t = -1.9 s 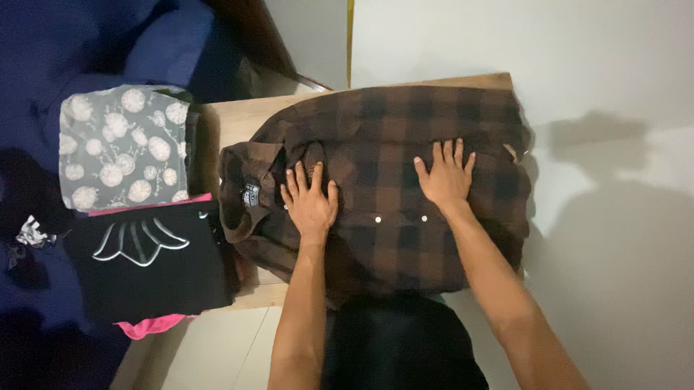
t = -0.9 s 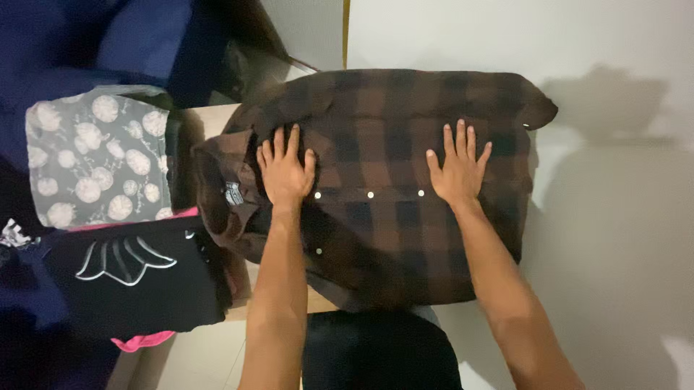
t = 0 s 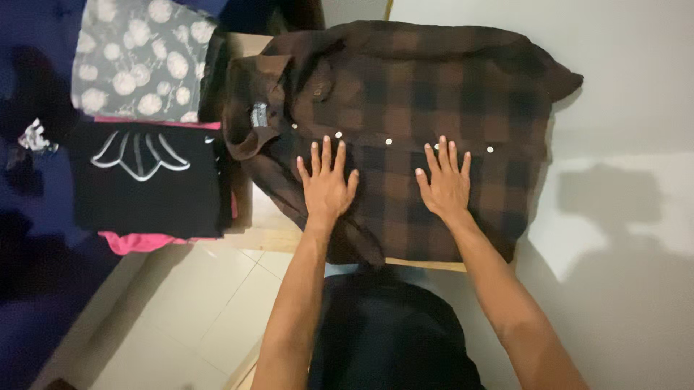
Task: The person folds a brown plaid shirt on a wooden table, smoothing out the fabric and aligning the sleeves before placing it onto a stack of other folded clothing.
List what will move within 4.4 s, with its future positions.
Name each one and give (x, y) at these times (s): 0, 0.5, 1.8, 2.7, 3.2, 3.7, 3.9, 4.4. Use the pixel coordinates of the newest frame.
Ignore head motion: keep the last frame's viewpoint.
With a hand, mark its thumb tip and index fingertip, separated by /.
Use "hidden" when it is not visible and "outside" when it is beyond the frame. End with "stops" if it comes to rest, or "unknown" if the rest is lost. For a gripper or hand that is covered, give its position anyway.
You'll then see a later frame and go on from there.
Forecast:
brown plaid shirt: (395, 143) (414, 138) (430, 129) (422, 131) (423, 129) (426, 128) (432, 126) (428, 123)
left hand: (355, 170)/(341, 140) (333, 230)/(308, 219) (301, 246)/(300, 244) (291, 222)/(283, 225) (308, 198)/(289, 187) (313, 198)/(291, 185) (333, 191)/(307, 178) (423, 186)/(420, 159)
right hand: (418, 168)/(428, 144) (330, 210)/(321, 190) (340, 216)/(305, 223) (334, 212)/(321, 192) (335, 210)/(321, 193) (387, 183)/(385, 155) (409, 186)/(412, 159) (477, 201)/(493, 180)

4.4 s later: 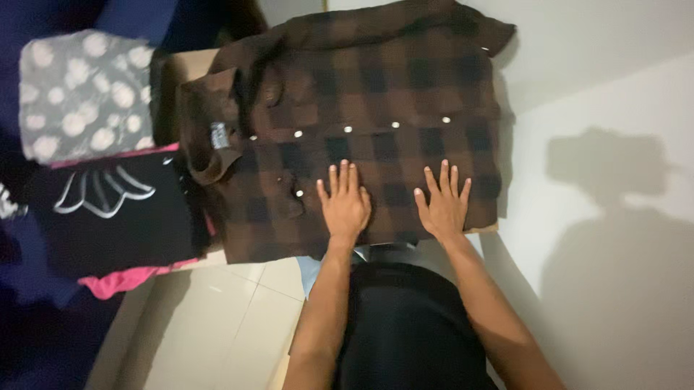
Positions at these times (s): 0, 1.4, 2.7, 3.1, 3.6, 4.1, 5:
brown plaid shirt: (352, 130) (370, 141) (366, 136) (368, 118) (374, 94) (371, 104) (372, 107)
left hand: (362, 190)/(353, 166) (343, 267)/(329, 251) (308, 262)/(310, 254) (304, 216)/(304, 216) (300, 136)/(299, 136) (302, 125)/(296, 120) (340, 142)/(338, 129)
right hand: (417, 192)/(427, 169) (412, 256)/(415, 225) (438, 223)/(430, 215) (471, 199)/(468, 182) (453, 136)/(457, 131) (448, 127)/(448, 121) (396, 148)/(395, 134)

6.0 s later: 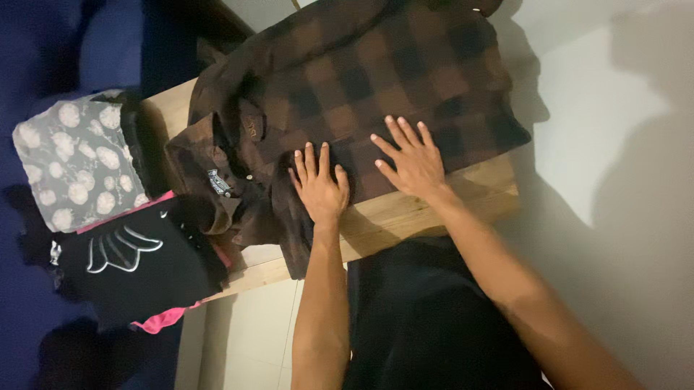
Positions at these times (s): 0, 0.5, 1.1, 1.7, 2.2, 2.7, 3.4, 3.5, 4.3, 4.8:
brown plaid shirt: (349, 110) (353, 107) (352, 106) (327, 109) (329, 105) (301, 93) (307, 83) (297, 83) (261, 80) (234, 90)
left hand: (337, 166)/(323, 143) (338, 167)/(324, 144) (345, 168)/(325, 146) (338, 178)/(316, 159) (305, 228)/(276, 222) (284, 226)/(276, 229) (272, 193)/(262, 186) (258, 188)/(249, 181) (218, 204)/(204, 210) (117, 152)/(115, 146)
right hand: (377, 162)/(374, 135) (468, 107)/(474, 79) (380, 150)/(377, 124) (365, 164)/(362, 134) (309, 219)/(288, 209) (282, 221)/(260, 199) (299, 164)/(276, 153) (289, 177)/(271, 163) (235, 155)/(237, 147) (238, 156)/(241, 146)

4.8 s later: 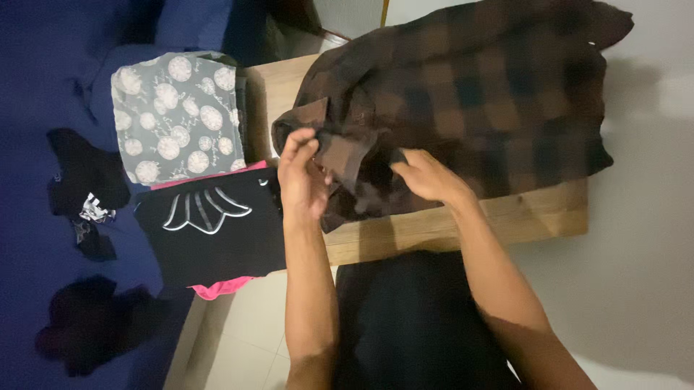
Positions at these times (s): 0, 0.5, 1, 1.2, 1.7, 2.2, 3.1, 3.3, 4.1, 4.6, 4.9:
brown plaid shirt: (445, 110) (451, 112) (452, 113) (450, 112) (444, 114) (440, 121) (450, 115) (449, 114) (451, 107) (443, 104) (441, 96)
left hand: (314, 141)/(310, 133) (329, 180)/(324, 171) (339, 216)/(324, 202) (326, 221)/(320, 211) (335, 237)/(333, 215) (364, 210)/(357, 191) (363, 200)/(353, 175) (362, 200)/(353, 175) (361, 195)/(352, 171) (354, 170)/(348, 152) (347, 157)/(337, 141)
right hand: (398, 168)/(395, 158) (393, 160)/(391, 142) (403, 187)/(409, 162) (403, 189)/(409, 163) (376, 198)/(380, 171) (371, 215)/(369, 177) (387, 187)/(394, 157) (385, 185)/(395, 154) (386, 180)/(396, 150) (375, 163)/(373, 143) (378, 142)/(385, 118)

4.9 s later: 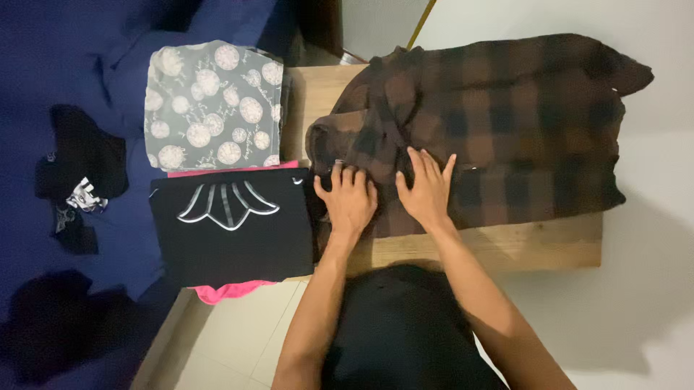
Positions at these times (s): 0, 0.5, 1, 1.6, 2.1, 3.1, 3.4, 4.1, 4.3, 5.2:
left hand: (371, 184)/(362, 167) (369, 140)/(354, 123) (351, 138)/(351, 136) (356, 138)/(357, 145) (343, 165)/(331, 161) (361, 172)/(349, 155) (359, 154)/(358, 160) (351, 165)/(337, 171) (359, 149)/(349, 158) (368, 151)/(349, 158)
right hand: (401, 173)/(411, 151) (391, 139)/(397, 125) (423, 123)/(417, 127) (404, 127)/(406, 123) (408, 150)/(409, 144) (404, 173)/(406, 164) (417, 150)/(421, 145) (391, 126)/(399, 125) (405, 142)/(407, 147) (403, 125)/(404, 125)

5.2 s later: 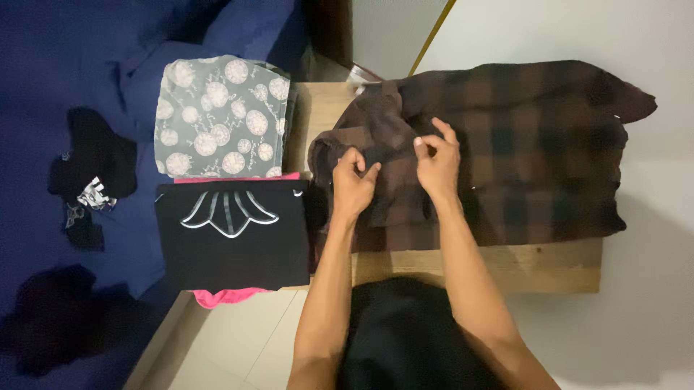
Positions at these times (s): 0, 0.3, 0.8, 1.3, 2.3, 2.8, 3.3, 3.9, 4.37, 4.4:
brown plaid shirt: (471, 158) (468, 155) (466, 158) (457, 159) (468, 152) (464, 161) (460, 160) (463, 164) (466, 158) (466, 159)
left hand: (379, 166)/(361, 171) (385, 170)/(374, 181) (390, 160)/(386, 154) (344, 102)/(336, 94) (357, 173)/(343, 193) (352, 205)/(340, 186) (357, 225)/(334, 203) (352, 154)/(337, 150) (348, 147)/(343, 158) (348, 147)/(343, 158)
right hand: (414, 142)/(415, 142) (417, 171)/(423, 156) (418, 144)/(428, 145) (387, 65)/(390, 62) (416, 217)/(407, 217) (393, 216)/(391, 203) (396, 221)/(405, 210) (402, 148)/(405, 161) (413, 145)/(414, 153) (413, 146)/(414, 151)

